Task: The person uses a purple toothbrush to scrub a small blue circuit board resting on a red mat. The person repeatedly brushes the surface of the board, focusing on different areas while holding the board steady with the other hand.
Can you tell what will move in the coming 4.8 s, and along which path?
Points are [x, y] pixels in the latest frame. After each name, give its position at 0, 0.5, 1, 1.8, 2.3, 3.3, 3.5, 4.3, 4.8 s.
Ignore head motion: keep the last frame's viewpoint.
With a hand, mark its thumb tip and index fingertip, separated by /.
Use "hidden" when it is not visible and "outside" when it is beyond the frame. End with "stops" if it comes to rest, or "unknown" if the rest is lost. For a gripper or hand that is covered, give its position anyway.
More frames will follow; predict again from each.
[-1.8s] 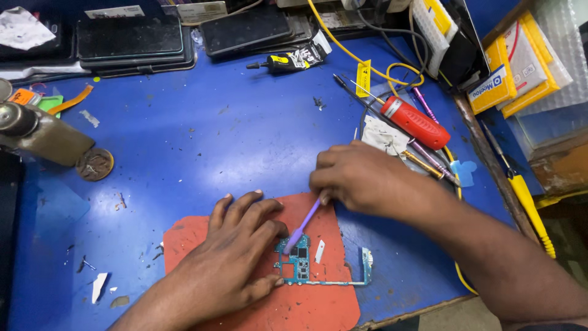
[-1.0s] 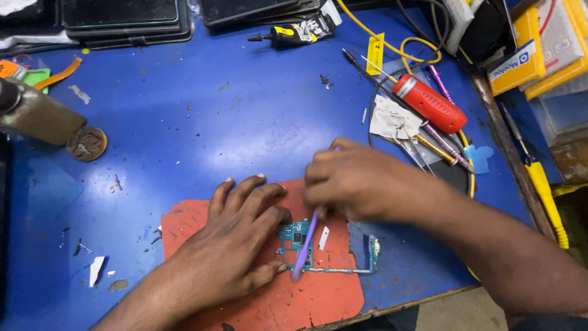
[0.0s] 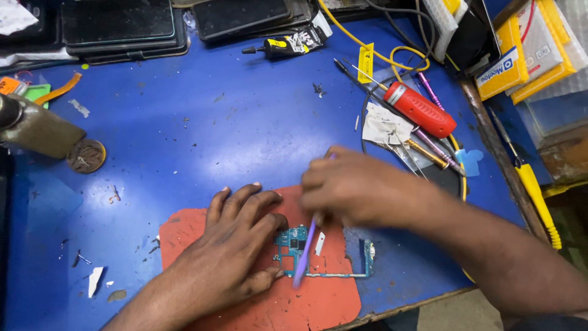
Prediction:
purple toothbrush: [310, 239] [313, 218] [305, 239] [319, 218] [305, 239] [307, 217] [306, 219] [304, 235] [317, 208]
right hand: [329, 215]/[323, 211] [326, 206]/[322, 205] [325, 215]/[318, 210] [329, 203]/[324, 204] [327, 211]/[322, 206] [323, 200]/[318, 195] [325, 199]/[320, 195] [323, 211]/[320, 203] [325, 205]/[319, 203]

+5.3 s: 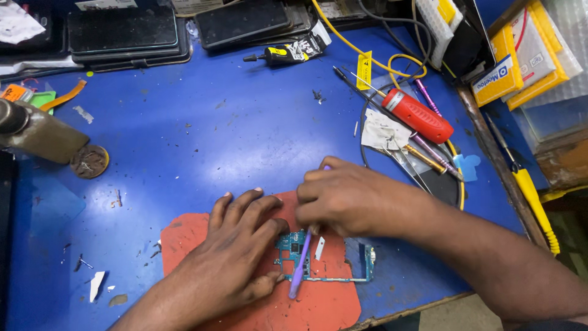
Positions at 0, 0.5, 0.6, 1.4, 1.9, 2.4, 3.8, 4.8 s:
purple toothbrush: [304, 251] [318, 215] [306, 243] [309, 242] [311, 227] [308, 241] [313, 225] [312, 226]

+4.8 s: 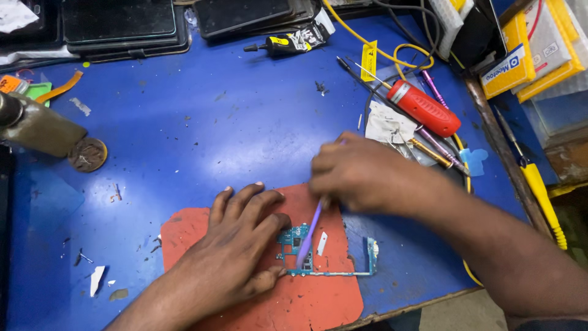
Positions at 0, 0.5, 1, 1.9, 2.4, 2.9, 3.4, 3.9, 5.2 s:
purple toothbrush: [315, 220] [313, 221] [312, 213] [309, 225] [318, 200] [309, 232] [321, 201] [309, 230] [316, 225]
right hand: [329, 206]/[324, 202] [330, 202]/[319, 199] [330, 198]/[324, 194] [329, 202]/[321, 199] [327, 188]/[325, 184] [331, 205]/[326, 201] [336, 195]/[323, 193] [330, 203]/[321, 200] [330, 205]/[315, 207]

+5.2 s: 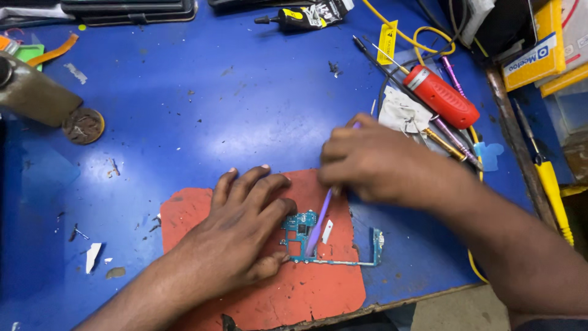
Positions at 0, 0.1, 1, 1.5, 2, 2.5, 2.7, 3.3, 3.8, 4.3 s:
purple toothbrush: [323, 211] [315, 237] [316, 201] [320, 187] [309, 214] [324, 187] [311, 215] [314, 206] [319, 197] [314, 205]
right hand: [339, 191]/[323, 193] [341, 205]/[325, 202] [346, 177]/[327, 176] [346, 175]/[329, 176] [340, 177]/[326, 180] [340, 173]/[328, 176] [338, 186]/[325, 183] [337, 182]/[326, 181] stops

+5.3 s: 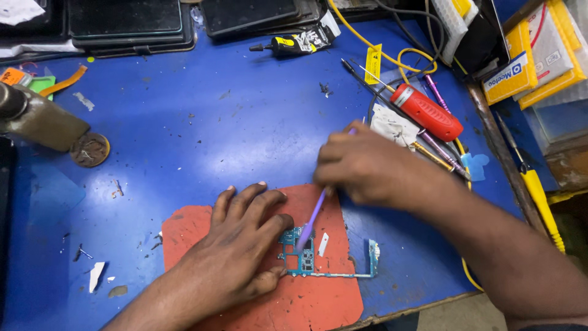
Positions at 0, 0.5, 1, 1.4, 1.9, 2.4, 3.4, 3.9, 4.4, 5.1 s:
purple toothbrush: [317, 208] [314, 230] [324, 201] [322, 204] [310, 242] [324, 211] [324, 215] [312, 233] [319, 201] [318, 202]
right hand: [338, 193]/[323, 191] [337, 204]/[325, 202] [336, 192]/[325, 191] [339, 190]/[329, 189] [341, 207]/[329, 207] [339, 201]/[329, 200] [347, 203]/[326, 201] [339, 203]/[326, 201] [340, 190]/[322, 190] [335, 184]/[324, 188]

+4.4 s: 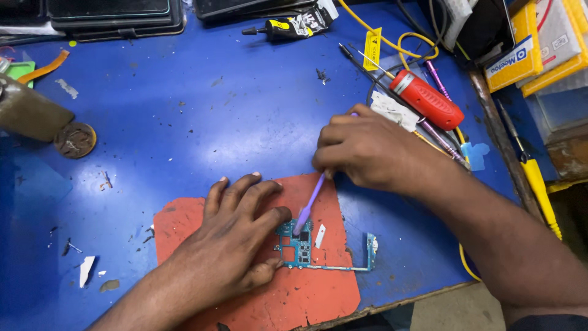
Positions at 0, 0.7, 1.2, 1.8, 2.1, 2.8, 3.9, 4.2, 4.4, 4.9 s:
purple toothbrush: [315, 193] [314, 194] [303, 224] [309, 208] [313, 197] [316, 198] [312, 210] [318, 201] [311, 229] [317, 215]
right hand: [336, 181]/[319, 182] [332, 176]/[321, 180] [327, 190]/[320, 190] [333, 187]/[319, 186] [331, 181]/[321, 183] [336, 183]/[326, 183] [338, 190]/[324, 188] [334, 185]/[322, 185] [332, 203]/[321, 201] [334, 192]/[318, 194]

